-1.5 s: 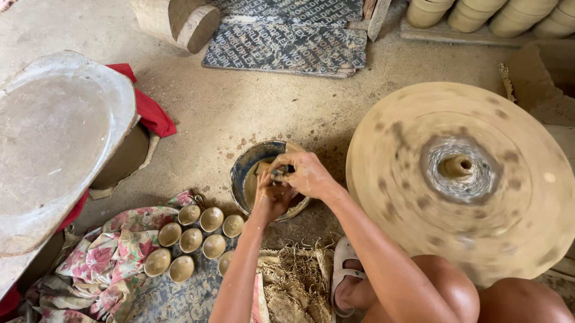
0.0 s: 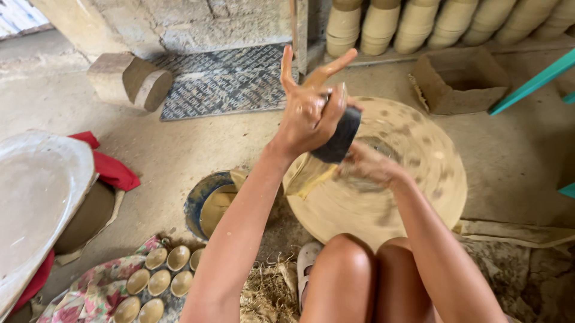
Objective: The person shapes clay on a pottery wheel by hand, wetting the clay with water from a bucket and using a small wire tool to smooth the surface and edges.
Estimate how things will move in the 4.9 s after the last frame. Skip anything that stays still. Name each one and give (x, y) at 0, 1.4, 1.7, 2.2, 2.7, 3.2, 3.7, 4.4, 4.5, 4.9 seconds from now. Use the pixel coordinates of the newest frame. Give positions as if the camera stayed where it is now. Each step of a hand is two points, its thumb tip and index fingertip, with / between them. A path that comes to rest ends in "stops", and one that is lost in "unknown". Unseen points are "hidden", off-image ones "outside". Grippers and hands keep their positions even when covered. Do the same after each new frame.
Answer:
round pottery wheel: (375, 175) (370, 188) (373, 185) (367, 188) (376, 183) (378, 181) (376, 183) (381, 179) (375, 175) (375, 175)
wet blue and tan cloth: (334, 142) (362, 185) (362, 184) (363, 181) (368, 183) (370, 182) (370, 182) (374, 180) (373, 179) (372, 175)
left hand: (346, 88)/(353, 93) (366, 165)/(365, 156) (365, 164)/(366, 155) (364, 162)/(364, 153) (366, 167)/(362, 153) (367, 168)/(358, 153) (367, 168)/(356, 155) stops
right hand: (334, 172)/(325, 143) (443, 132)/(447, 134) (450, 239)/(457, 239) (458, 167)/(450, 181) (462, 139)/(477, 137) (478, 226)/(483, 228) (462, 216)/(467, 221) (465, 222)/(461, 220) (471, 245)/(471, 240) (463, 188)/(468, 169)

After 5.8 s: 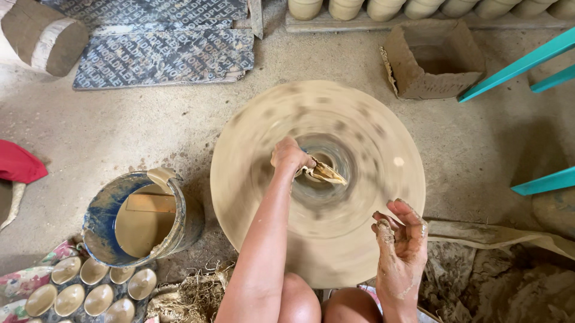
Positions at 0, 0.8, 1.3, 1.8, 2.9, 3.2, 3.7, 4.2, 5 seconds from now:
round pottery wheel: (318, 181) (318, 181) (318, 181) (318, 181) (324, 164) (325, 166) (323, 176) (324, 182) (326, 181)
wet blue and tan cloth: (323, 171) (323, 174) (324, 175) (319, 176) (158, 252) stops
left hand: (313, 164)/(296, 154) (313, 163)/(300, 154) (313, 164)/(298, 156) (309, 164)/(294, 156) (184, 312)/(181, 299) (265, 225)/(262, 196) (319, 184)/(320, 164) (332, 200)/(312, 168) (341, 203)/(321, 167)
right hand: (378, 227)/(395, 205) (377, 226)/(394, 205) (377, 224)/(394, 204) (390, 219)/(408, 204) (386, 242)/(371, 231) (389, 243)/(374, 232) (400, 245)/(386, 234) (435, 210)/(437, 208) (402, 249)/(410, 250)

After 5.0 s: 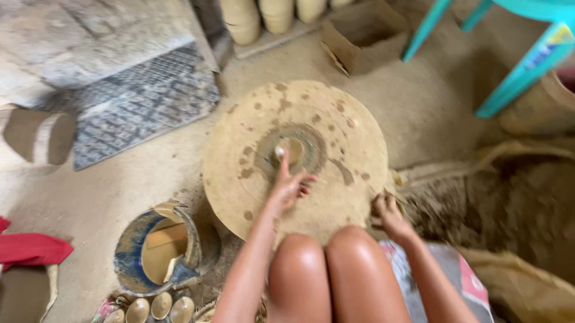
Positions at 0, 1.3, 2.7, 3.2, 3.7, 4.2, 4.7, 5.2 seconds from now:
small clay bowl: (290, 151) (290, 151) (290, 151) (290, 151) (290, 151) (290, 144) (226, 147) outside
cutting wire with frayed fiber end: (395, 211) (395, 211) (321, 138) (383, 186) (388, 191) stops
left hand: (307, 171)/(284, 150) (400, 207)/(415, 186) (250, 163)/(240, 169) (282, 179)/(273, 186) (425, 247)/(421, 237) (284, 146)/(280, 147) (226, 148)/(228, 137) outside
right hand: (380, 198)/(391, 199) (419, 256)/(412, 254) (328, 135)/(325, 133) (376, 180)/(387, 185) (447, 233)/(447, 211) (293, 149)/(299, 142) (226, 150)/(233, 129) (224, 201)/(228, 174)

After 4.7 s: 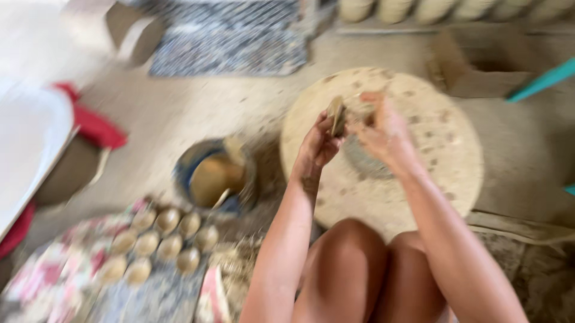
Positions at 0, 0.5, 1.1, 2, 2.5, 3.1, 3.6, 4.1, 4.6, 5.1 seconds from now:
small clay bowl: (336, 117) (181, 268) (178, 268) (137, 296) hidden hidden hidden hidden hidden hidden
small lump of clay: hidden hidden hidden hidden outside (489, 308) (388, 136) stops
left hand: (332, 117)/(337, 106) (181, 265)/(171, 259) (179, 265)/(169, 267) (183, 309)/(175, 308) unknown
right hand: (352, 121)/(366, 102) (319, 168)/(330, 143) (337, 171)/(349, 151) (515, 218)/(515, 209) outside (474, 303)/(497, 297) (381, 140)/(388, 123) (489, 142)/(485, 150) (441, 243)/(436, 239) (468, 267)/(469, 263)

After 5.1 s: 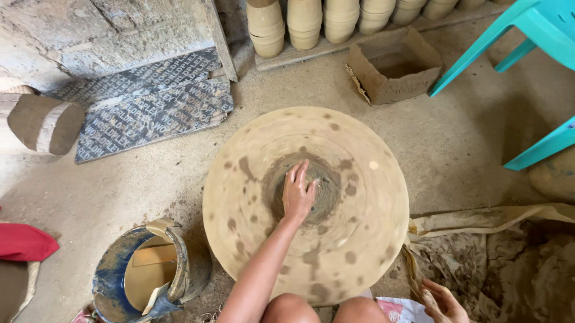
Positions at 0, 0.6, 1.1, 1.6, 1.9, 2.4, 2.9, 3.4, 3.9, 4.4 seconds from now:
left hand: (317, 185)/(309, 162) (317, 187)/(316, 154) (309, 151)/(296, 130) (317, 162)/(310, 138) (311, 176)/(294, 172) (299, 173)/(301, 171) (297, 177)/(299, 175) (302, 178)/(305, 174) (304, 181)/(306, 180) (302, 185)/(305, 183)
right hand: (425, 291)/(427, 283) (397, 166)/(414, 159) (392, 291)/(393, 280) (418, 287)/(422, 279) (427, 289)/(431, 282) (420, 288)/(420, 279) (425, 289)/(423, 282) (422, 288)/(420, 281) (420, 198)/(420, 192) (398, 212)/(402, 215)

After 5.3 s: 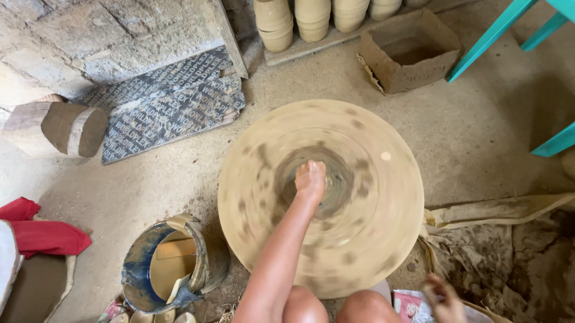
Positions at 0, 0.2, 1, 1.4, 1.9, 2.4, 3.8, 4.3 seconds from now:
wet blue and tan cloth: (182, 293) (182, 293) (140, 299) (159, 245) (180, 253) (165, 256) outside outside
left hand: (318, 175)/(319, 175) (315, 174)/(308, 168) (155, 287)/(145, 293) (177, 248)/(180, 233) (204, 252)/(203, 246) (193, 260)/(195, 244) (200, 250)/(200, 241) (194, 300)/(176, 258)
right hand: (429, 277)/(428, 271) (442, 249)/(447, 232) (185, 211)/(194, 188) (199, 218)/(208, 199) (181, 261)/(190, 242) (187, 256)/(174, 234) (35, 261)/(12, 264) (108, 278)/(90, 258)

